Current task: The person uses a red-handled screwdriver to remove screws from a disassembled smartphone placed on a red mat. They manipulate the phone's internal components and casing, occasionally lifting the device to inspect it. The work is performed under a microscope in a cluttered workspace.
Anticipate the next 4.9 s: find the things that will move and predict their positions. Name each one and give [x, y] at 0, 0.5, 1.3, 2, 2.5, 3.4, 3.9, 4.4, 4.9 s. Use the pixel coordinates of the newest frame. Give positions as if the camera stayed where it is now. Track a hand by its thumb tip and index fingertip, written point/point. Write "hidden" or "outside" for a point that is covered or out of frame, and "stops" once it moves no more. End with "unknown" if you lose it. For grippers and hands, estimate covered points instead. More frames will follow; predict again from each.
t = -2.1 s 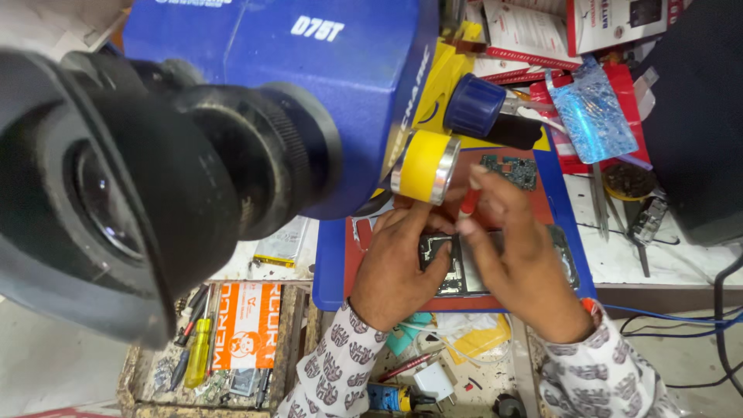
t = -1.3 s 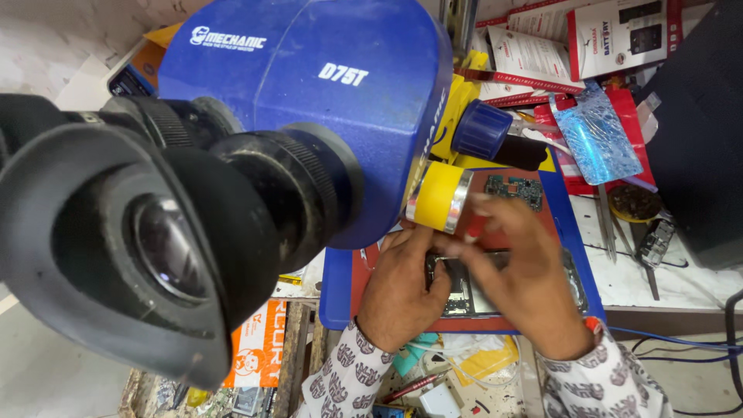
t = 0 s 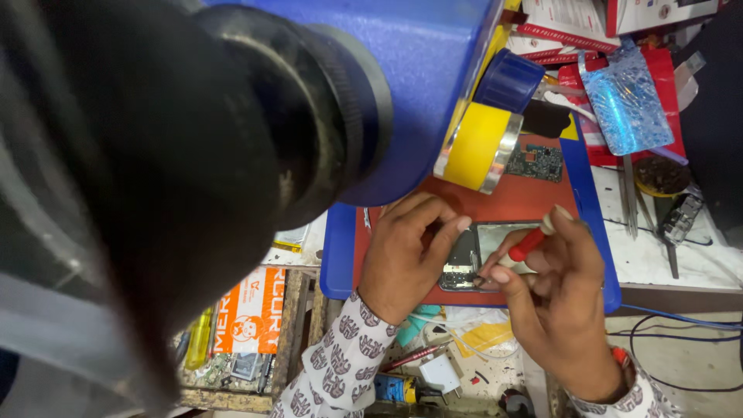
red-handled screwdriver: [521, 248] [510, 258] [509, 262] [490, 268] [493, 262] [676, 254] [704, 255] [671, 252] [646, 258]
disassembled smartphone: [502, 255] [508, 248] [502, 250] [502, 247] [505, 251] [513, 253] [525, 249] [519, 244] [515, 243]
left hand: [463, 222]/[449, 229] [465, 236]/[457, 233] [461, 236]/[457, 231] [459, 237]/[456, 230] [457, 237]/[457, 231] [455, 223]/[458, 221] [493, 256]/[486, 244] [497, 270]/[498, 252] [495, 270]/[496, 254]
right hand: [498, 269]/[556, 210] [493, 277]/[535, 229] [489, 280]/[526, 234] [491, 286]/[500, 254] [483, 284]/[506, 246] [636, 259]/[740, 240] [673, 259]/outside [642, 257]/outside [609, 259]/[706, 238]

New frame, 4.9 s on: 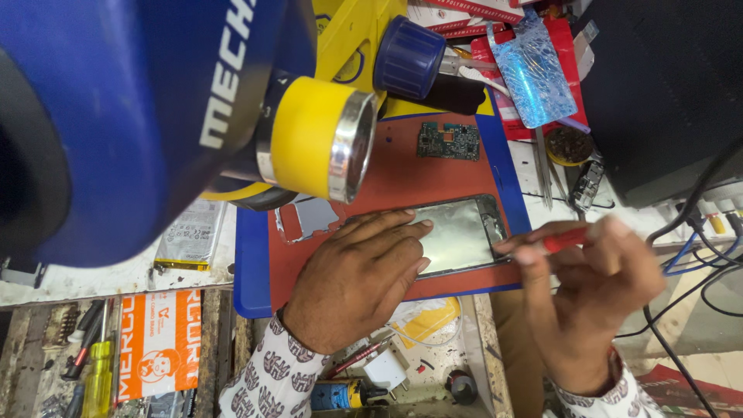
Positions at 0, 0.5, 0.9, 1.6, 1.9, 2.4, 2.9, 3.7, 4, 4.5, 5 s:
red-handled screwdriver: [555, 242] [547, 248] [535, 250] [521, 261] [529, 254] hidden hidden [530, 252] [604, 240] [658, 243] [646, 214]
disassembled smartphone: [437, 238] [436, 240] [435, 244] [435, 259] [425, 249] [445, 219] [420, 227] [366, 243] [431, 248] [429, 258] [446, 254]
left hand: [419, 269]/[419, 252] [417, 270]/[418, 252] [417, 271]/[419, 253] [418, 278]/[420, 254] [403, 268]/[392, 259] [425, 220]/[420, 213] [426, 233]/[422, 227] [479, 278]/[464, 265] [552, 278]/[567, 262] [549, 289]/[552, 272] [424, 181]/[427, 177]
right hand: [524, 244]/[603, 218] [513, 273]/[596, 231] [516, 260]/[576, 222] [505, 272]/[533, 238] [506, 265]/[544, 233] [478, 244]/[498, 211] [465, 251]/[487, 214] [514, 278]/[559, 233] [571, 278]/[649, 217] [605, 265]/outside [591, 239]/[724, 182]

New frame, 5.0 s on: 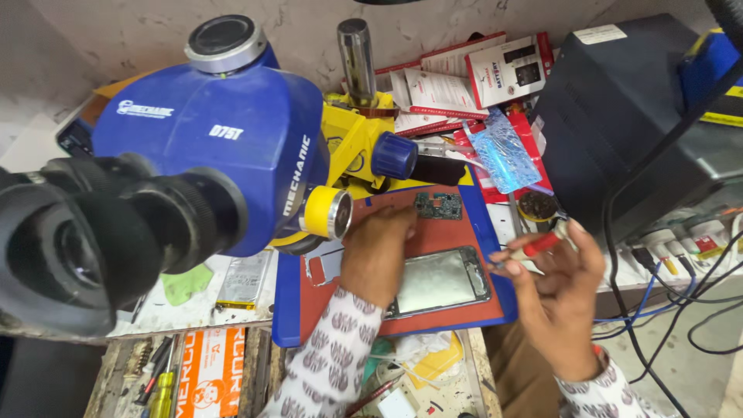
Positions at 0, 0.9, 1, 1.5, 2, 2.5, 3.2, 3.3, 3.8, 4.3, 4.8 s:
red-handled screwdriver: [535, 246] [497, 245] [493, 248] [493, 236] [496, 219] [489, 227] [483, 225] [479, 228] [488, 232] [465, 228] [481, 222]
left hand: [404, 234]/[407, 232] [448, 283]/[448, 263] [449, 280]/[448, 263] [446, 283]/[444, 265] stops
right hand: [512, 265]/[566, 224] [479, 266]/[511, 226] [478, 268]/[509, 229] [494, 246]/[518, 212] [489, 230]/[516, 196] [477, 239]/[510, 207] [475, 243]/[493, 207] [473, 245]/[493, 210] [474, 241]/[505, 206] [465, 244]/[474, 210] [467, 234]/[492, 200]

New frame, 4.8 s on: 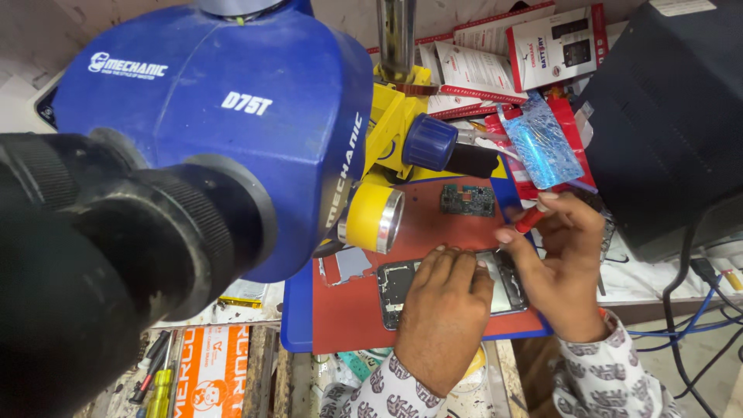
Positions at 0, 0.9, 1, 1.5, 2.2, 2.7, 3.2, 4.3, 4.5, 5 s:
red-handled screwdriver: [525, 223] [523, 231] [526, 222] [524, 229] [529, 217] [498, 222] [492, 225] [587, 232] [573, 238] [560, 243]
left hand: [478, 296]/[476, 273] [478, 295]/[478, 269] [478, 297]/[477, 271] [479, 295]/[477, 272] [479, 292]/[477, 269] [478, 294]/[477, 269] [476, 293]/[475, 268] [490, 299]/[495, 272] [494, 306]/[500, 278] [494, 306]/[500, 279]
right hand: [504, 236]/[542, 198] [502, 247]/[543, 205] [511, 247]/[543, 201] [500, 246]/[543, 203] [513, 239]/[545, 187] [506, 265]/[498, 245] [516, 262]/[500, 240] [565, 250]/[645, 200] [555, 256]/[622, 209] [543, 258]/[598, 219]

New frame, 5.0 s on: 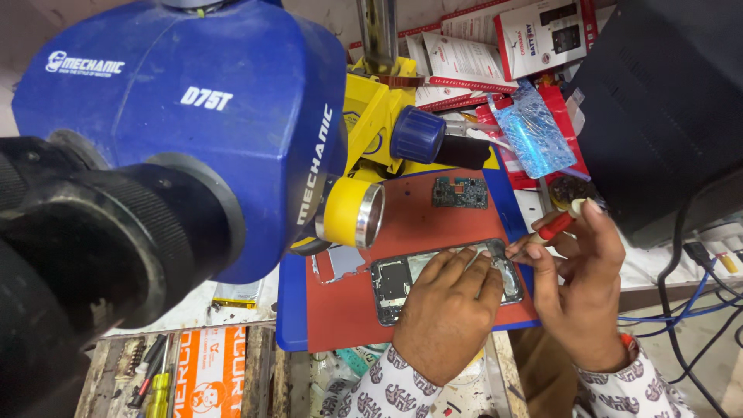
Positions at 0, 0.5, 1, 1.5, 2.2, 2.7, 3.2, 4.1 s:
red-handled screwdriver: [549, 230] [539, 235] [528, 228] [529, 235] [528, 233] [534, 224] [541, 223] [590, 243]
disassembled smartphone: [447, 281] [446, 281] [446, 282] [446, 281] [446, 280] [447, 280] [447, 280] [465, 278]
left hand: [486, 296]/[491, 269] [485, 296]/[490, 266] [482, 297]/[488, 267] [482, 298]/[490, 268] [483, 297]/[491, 266] [481, 299]/[489, 266] [481, 299]/[490, 268] [449, 275]/[446, 265]
right hand: [534, 246]/[586, 204] [526, 253]/[571, 210] [523, 254]/[556, 201] [526, 251]/[551, 204] [520, 254]/[555, 206] [519, 262]/[556, 200] [526, 246]/[569, 192] [556, 260]/[652, 223]

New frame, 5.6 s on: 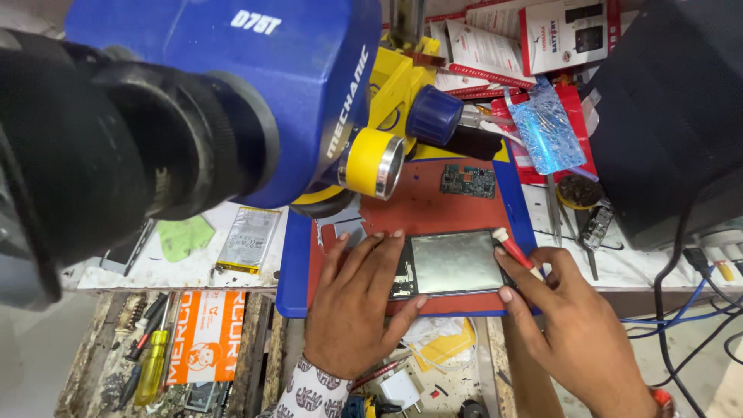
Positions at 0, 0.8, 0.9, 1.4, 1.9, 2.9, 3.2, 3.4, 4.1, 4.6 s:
red-handled screwdriver: [520, 257] [514, 251] [516, 249] [477, 224] [427, 211] [426, 221] [415, 225] [417, 222] [394, 248] [402, 238]
disassembled smartphone: [443, 264] [442, 264] [442, 264] [440, 270] [440, 269] [429, 271] [432, 270] [433, 271] [437, 269] [440, 268]
left hand: [422, 299]/[395, 234] [414, 304]/[372, 228] [414, 304]/[373, 229] [436, 320]/[376, 225] [393, 285]/[351, 225] [373, 278]/[360, 241] stops
right hand: [502, 295]/[498, 254] [499, 291]/[500, 257] [504, 290]/[501, 255] [462, 249]/[489, 190] [416, 233]/[452, 182] [414, 239]/[447, 181] [408, 245]/[430, 188] [409, 244]/[432, 187] [399, 268]/[405, 232] [391, 256]/[411, 217]

